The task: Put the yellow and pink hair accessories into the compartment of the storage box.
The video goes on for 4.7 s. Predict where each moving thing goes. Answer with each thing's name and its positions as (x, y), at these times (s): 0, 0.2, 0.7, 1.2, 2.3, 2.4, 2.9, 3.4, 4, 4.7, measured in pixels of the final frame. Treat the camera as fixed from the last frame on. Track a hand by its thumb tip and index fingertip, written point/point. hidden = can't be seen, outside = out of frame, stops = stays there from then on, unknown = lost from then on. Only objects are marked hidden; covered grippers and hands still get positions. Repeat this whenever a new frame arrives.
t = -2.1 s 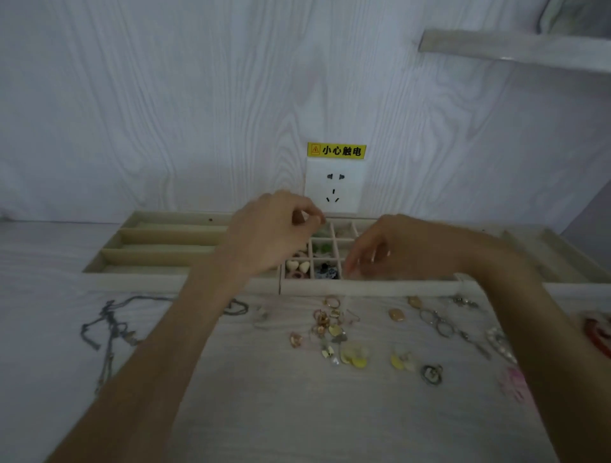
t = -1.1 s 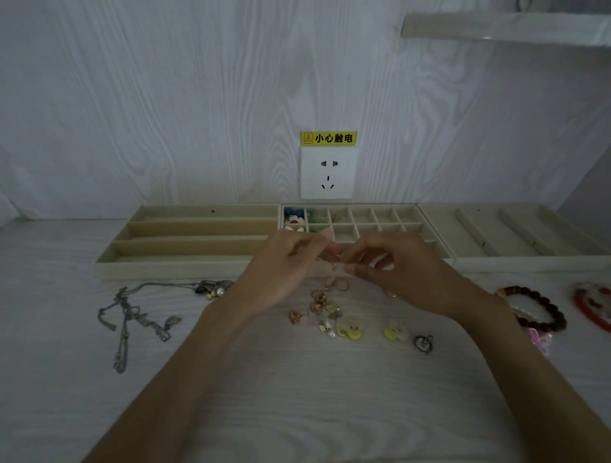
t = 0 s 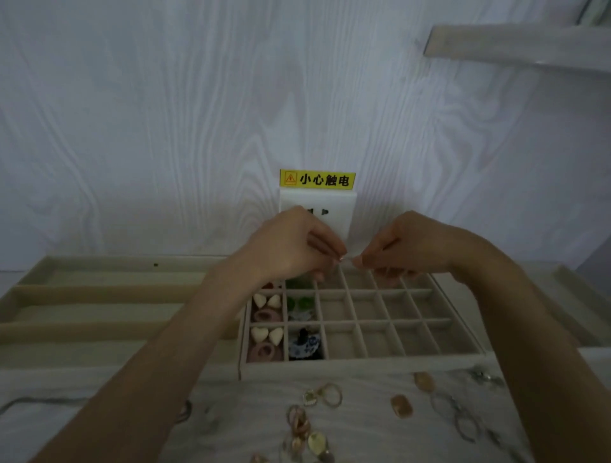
translucent pink hair accessory: (348, 262) (340, 267) (330, 267) (332, 273) (331, 278) (331, 278) (329, 274) stops
yellow and white flower hair accessory: outside outside outside outside outside outside outside outside (337, 423) (348, 328)
left hand: (331, 265)/(344, 257) (327, 261)/(339, 248) (308, 264)/(340, 270) (307, 274)/(331, 276) (314, 263)/(332, 273) (312, 268)/(331, 277) (310, 235)/(326, 234) (295, 359)/(306, 351) (319, 384)/(342, 381) (362, 345)/(372, 317)
right hand: (353, 262)/(361, 271) (346, 263)/(366, 278) (317, 272)/(336, 270) (363, 268)/(333, 266) (366, 261)/(323, 269) (361, 269)/(322, 276) (363, 267)/(337, 263) outside/(334, 450) (346, 447)/(318, 387) (375, 333)/(365, 328)

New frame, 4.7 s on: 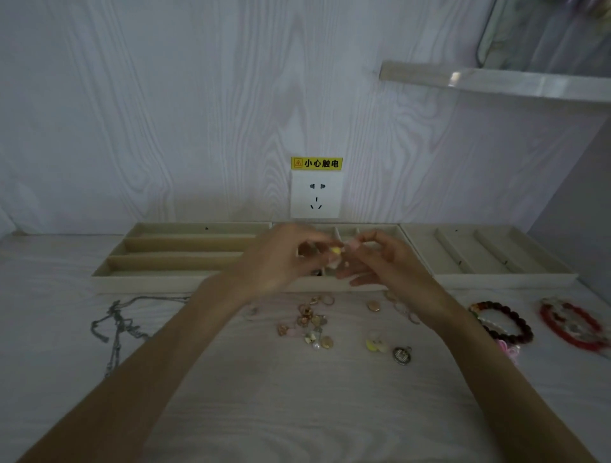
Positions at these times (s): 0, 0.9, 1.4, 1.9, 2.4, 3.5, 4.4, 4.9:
yellow and white flower hair accessory: (376, 344) (365, 310) (377, 230) (386, 225) (357, 225) (324, 245) stops
left hand: (340, 255)/(348, 242) (338, 246)/(338, 238) (342, 244)/(340, 234) (335, 226)/(328, 226) (283, 233)/(273, 229) (267, 212)/(277, 222) (315, 233)/(320, 239) (312, 236)/(330, 241)
right hand: (346, 244)/(343, 249) (362, 311)/(354, 306) (385, 226)/(366, 221) (396, 218)/(378, 217) (360, 221)/(352, 213) (351, 228)/(335, 222) (353, 230)/(323, 239) (346, 230)/(321, 243)

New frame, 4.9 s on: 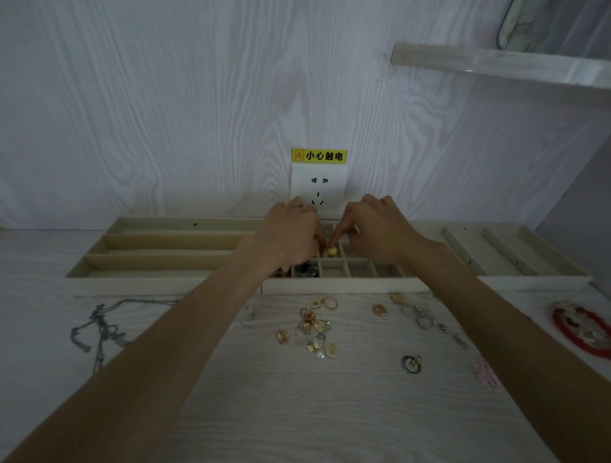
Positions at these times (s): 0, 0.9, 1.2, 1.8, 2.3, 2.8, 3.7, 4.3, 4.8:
translucent pink hair accessory: (297, 340) (297, 340) (297, 340) (297, 340) (297, 340) (297, 340) (297, 340) (297, 340) (311, 344)
round rose gold earring: hidden hidden (306, 323) (306, 323) (306, 323) (306, 323) (315, 324) (313, 291) hidden
left hand: (314, 235)/(333, 240) (294, 236)/(310, 228) (293, 289)/(301, 281) (294, 325)/(295, 320) (316, 317)/(323, 307) (279, 293)/(282, 291) (318, 328)/(324, 319) (309, 281)/(321, 286) (300, 288)/(298, 286)
right hand: (351, 228)/(324, 242) (358, 244)/(340, 239) (328, 309)/(315, 300) (314, 321)/(306, 313) (315, 317)/(310, 312) (366, 279)/(352, 275) (432, 323)/(421, 304) (376, 278)/(364, 269) (304, 342)/(307, 324)

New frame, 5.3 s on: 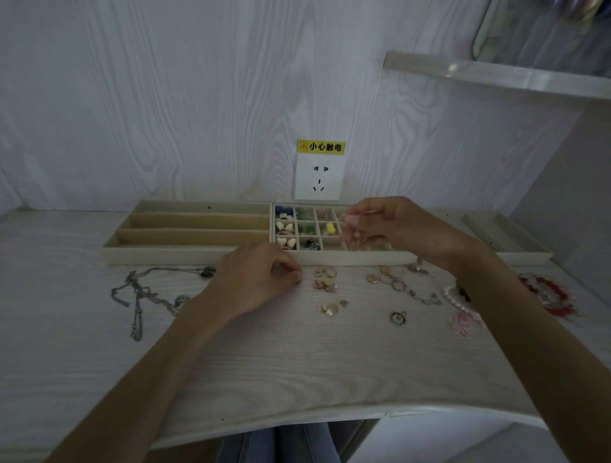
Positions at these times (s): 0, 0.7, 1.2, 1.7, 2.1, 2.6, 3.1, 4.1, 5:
translucent pink hair accessory: (349, 227) (343, 211) (333, 213) (337, 207) (335, 208) (337, 240) (336, 243) hidden hidden
translucent pink hair accessory: hidden (264, 277) (264, 277) (264, 277) (264, 277) (264, 277) (264, 277) (264, 277) (292, 226)
left hand: (304, 271)/(306, 266) (341, 214)/(345, 204) (338, 212)/(340, 206) (345, 209)/(338, 188) (340, 225)/(337, 211) (336, 240)/(337, 235) (334, 247)/(333, 238) (245, 255)/(256, 253) (298, 233)/(296, 226)
right hand: (348, 224)/(338, 223) (345, 211)/(339, 208) (344, 219)/(332, 209) (338, 217)/(331, 199) (332, 209)/(338, 203) (340, 238)/(339, 236) (357, 232)/(337, 235) (280, 260)/(268, 256) (286, 228)/(288, 225)

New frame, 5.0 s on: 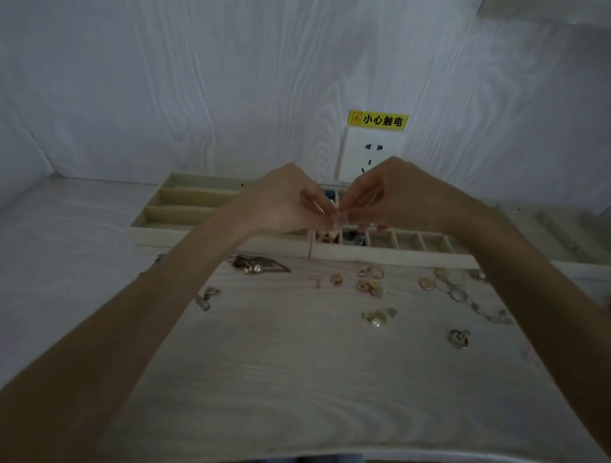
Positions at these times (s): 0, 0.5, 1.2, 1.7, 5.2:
translucent pink hair accessory: (339, 219) (386, 219) (384, 234) (379, 240) (381, 243)
left hand: (346, 227)/(343, 218) (379, 225)/(385, 219) (382, 244)/(392, 234) (360, 213)/(364, 208) (367, 226)/(379, 237)
right hand: (332, 221)/(334, 217) (389, 224)/(388, 225) (385, 233)/(386, 234) (375, 241)/(374, 243) (398, 230)/(377, 246)

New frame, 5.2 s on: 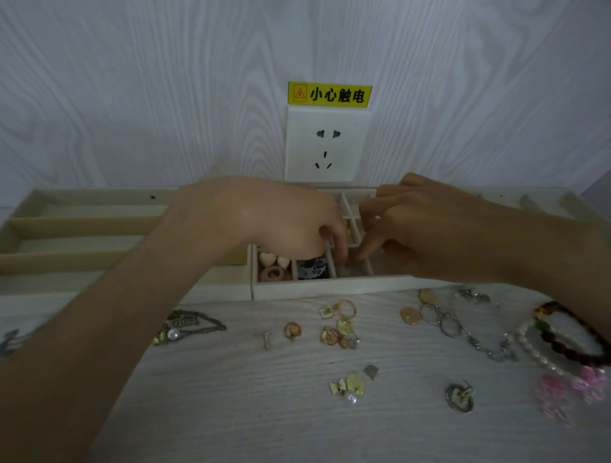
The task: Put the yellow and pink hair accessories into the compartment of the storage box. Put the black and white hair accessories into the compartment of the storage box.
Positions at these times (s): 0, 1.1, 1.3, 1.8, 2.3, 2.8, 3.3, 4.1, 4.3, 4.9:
small black and white hair accessory: (338, 387) (338, 387) (338, 387) (338, 387) (341, 364) (410, 319) (395, 271) (356, 208) (354, 207) (357, 211)
left hand: (330, 241)/(347, 253) (326, 244)/(355, 253) (331, 224)/(359, 234) (318, 396)/(353, 367) (344, 379)/(356, 362) (423, 344)/(422, 335) (407, 288)/(406, 278) (255, 227)/(242, 210) stops
right hand: (371, 246)/(345, 270) (390, 235)/(349, 262) (406, 232)/(369, 237) (376, 435)/(350, 388) (363, 386)/(352, 382) (426, 334)/(400, 329) (406, 269)/(398, 265) (358, 204)/(354, 199) (355, 203)/(349, 197) (371, 195)/(374, 190)

